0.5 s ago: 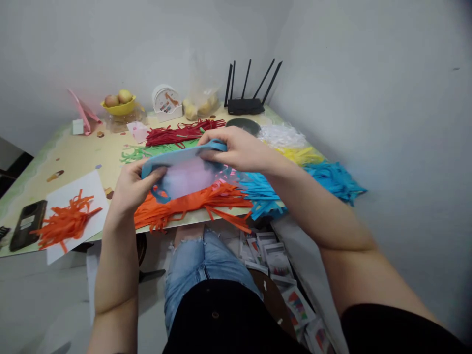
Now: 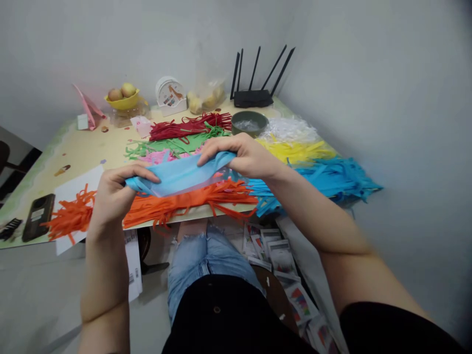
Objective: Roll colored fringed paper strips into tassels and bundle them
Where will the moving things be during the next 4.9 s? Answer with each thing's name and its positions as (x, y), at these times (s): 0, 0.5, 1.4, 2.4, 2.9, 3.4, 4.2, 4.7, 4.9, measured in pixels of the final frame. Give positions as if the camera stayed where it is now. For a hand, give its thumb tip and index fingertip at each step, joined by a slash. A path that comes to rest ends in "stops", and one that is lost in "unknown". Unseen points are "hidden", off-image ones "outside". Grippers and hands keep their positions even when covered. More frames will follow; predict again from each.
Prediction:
blue fringed paper sheet: (181, 174) (181, 185) (184, 177) (190, 182) (183, 179) (178, 182) (187, 186) (181, 190) (179, 182)
left hand: (148, 185)/(154, 184) (150, 192)/(160, 197) (159, 184)/(158, 184) (185, 189)/(182, 196) (167, 184)/(169, 176) (162, 189)/(165, 196) (179, 189)/(176, 203) (177, 192)/(179, 197) (170, 188)/(173, 184)
right hand: (219, 164)/(201, 168) (198, 180)/(200, 179) (210, 172)/(206, 175) (200, 184)/(193, 173) (201, 176)/(194, 176) (197, 178)/(192, 179) (200, 183)/(196, 186) (188, 187)/(188, 191) (191, 181)/(188, 184)

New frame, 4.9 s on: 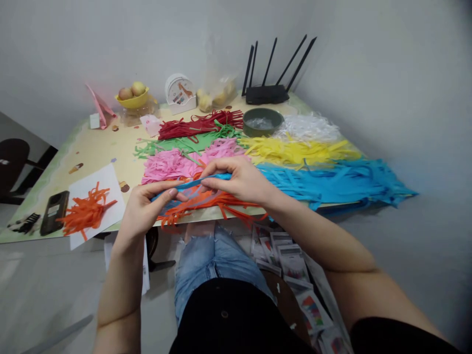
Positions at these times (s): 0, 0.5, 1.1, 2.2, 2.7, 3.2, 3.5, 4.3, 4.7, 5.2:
blue fringed paper sheet: (190, 184) (188, 185) (192, 192) (184, 167) (184, 182) (185, 193) (198, 174) (187, 198) (186, 205) (186, 207)
left hand: (181, 190)/(183, 186) (173, 192)/(175, 195) (186, 191)/(191, 190) (180, 170)/(184, 167) unknown
right hand: (202, 184)/(199, 186) (204, 187)/(201, 185) (212, 193)/(203, 198) (186, 168)/(182, 168) (245, 103)/(241, 105) (252, 115)/(255, 113) (215, 142)/(213, 142) (187, 189)/(189, 188) (182, 194)/(185, 192) (180, 196)/(185, 194)

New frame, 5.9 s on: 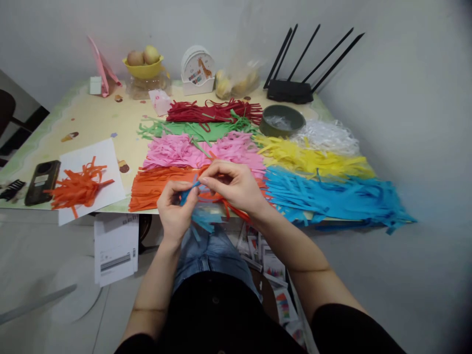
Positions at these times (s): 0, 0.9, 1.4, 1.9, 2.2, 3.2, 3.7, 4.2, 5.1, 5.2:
blue fringed paper sheet: (195, 200) (73, 184) hidden hidden hidden hidden (76, 178) stops
blue fringed paper sheet: hidden hidden hidden (357, 191) (360, 188) (296, 128) (204, 131) (190, 169) (208, 148) (207, 148)
left hand: (197, 187)/(190, 190) (107, 183)/(107, 183) (302, 189)/(312, 188) (344, 205)/(341, 195) (351, 198)/(342, 197) (266, 115)/(266, 115) (190, 136)/(190, 135) (173, 174)/(175, 174) (183, 162)/(179, 162) (179, 160)/(177, 158)
right hand: (197, 180)/(200, 184) (271, 189)/(267, 185) (354, 209)/(343, 198) (373, 206)/(361, 202) (374, 204)/(366, 202) (375, 184)/(370, 176) (287, 175)/(285, 158) (196, 160)/(186, 152) (231, 159)/(234, 156) (232, 158)/(233, 153)

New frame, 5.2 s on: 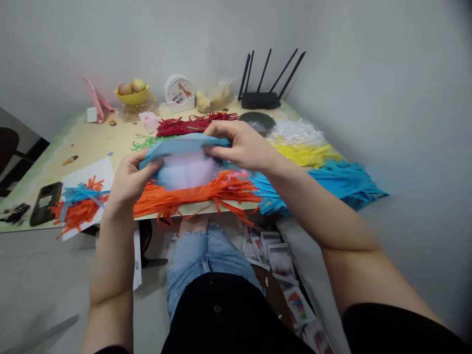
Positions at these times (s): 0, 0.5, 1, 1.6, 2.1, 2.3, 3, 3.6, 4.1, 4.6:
blue fringed paper sheet: (184, 149) (189, 164) (183, 177) (186, 167) (185, 171) (188, 174) (187, 173) (188, 176) (188, 176) (188, 180)
left hand: (164, 162)/(164, 161) (155, 178)/(169, 179) (168, 198)/(175, 192) (174, 177)/(170, 183) (162, 179)/(164, 183) (168, 180)/(166, 192) (170, 180)/(167, 175) (173, 183)/(166, 188) (172, 182)/(172, 177) (174, 188)/(173, 189)
right hand: (203, 154)/(205, 151) (223, 158)/(215, 159) (199, 170)/(198, 173) (203, 166)/(206, 167) (213, 168)/(208, 174) (208, 167)/(208, 174) (206, 168)/(201, 169) (205, 174)/(199, 169) (204, 172)/(199, 171) (208, 179)/(201, 181)

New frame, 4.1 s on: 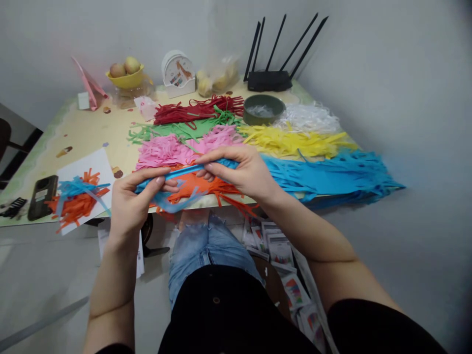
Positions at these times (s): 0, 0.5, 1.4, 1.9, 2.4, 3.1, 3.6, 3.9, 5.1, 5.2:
blue fringed paper sheet: (184, 172) (185, 178) (187, 173) (187, 154) (157, 198) (172, 190) (191, 169) (185, 173) (186, 189) (188, 189)
left hand: (167, 179)/(167, 172) (169, 185)/(169, 186) (183, 168)/(189, 166) (197, 133)/(197, 135) (158, 150)/(164, 151) (169, 158)/(165, 161) (191, 146)/(190, 148) (184, 156)/(184, 158) (185, 170)/(179, 170) (186, 170)/(181, 170)
right hand: (203, 167)/(197, 167) (207, 176)/(200, 178) (192, 171)/(192, 171) (201, 138)/(196, 138) (255, 109)/(260, 105) (259, 105)/(257, 105) (201, 146)/(200, 143) (191, 154)/(190, 153) (183, 169)/(184, 167) (182, 170)/(183, 169)

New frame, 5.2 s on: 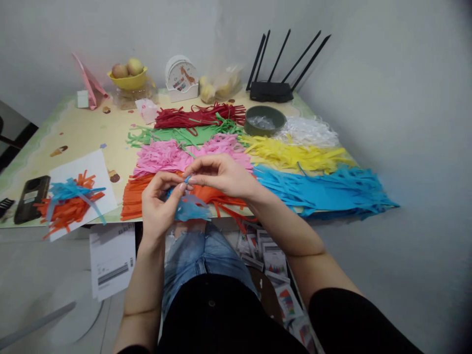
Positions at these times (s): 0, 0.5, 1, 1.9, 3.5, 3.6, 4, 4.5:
blue fringed paper sheet: (187, 199) (184, 192) (188, 196) (193, 205) (65, 191) stops
left hand: (188, 183)/(182, 183) (183, 183)/(180, 183) (189, 188)/(185, 187) (188, 189)/(180, 187) (195, 122)/(197, 122) (197, 123)/(198, 122) stops
right hand: (184, 186)/(185, 182) (183, 182)/(185, 179) (185, 185)/(186, 182) (186, 180)/(190, 183) (201, 124)/(204, 120) (202, 122)/(205, 119) (206, 122)/(206, 119) (207, 121)/(205, 118)

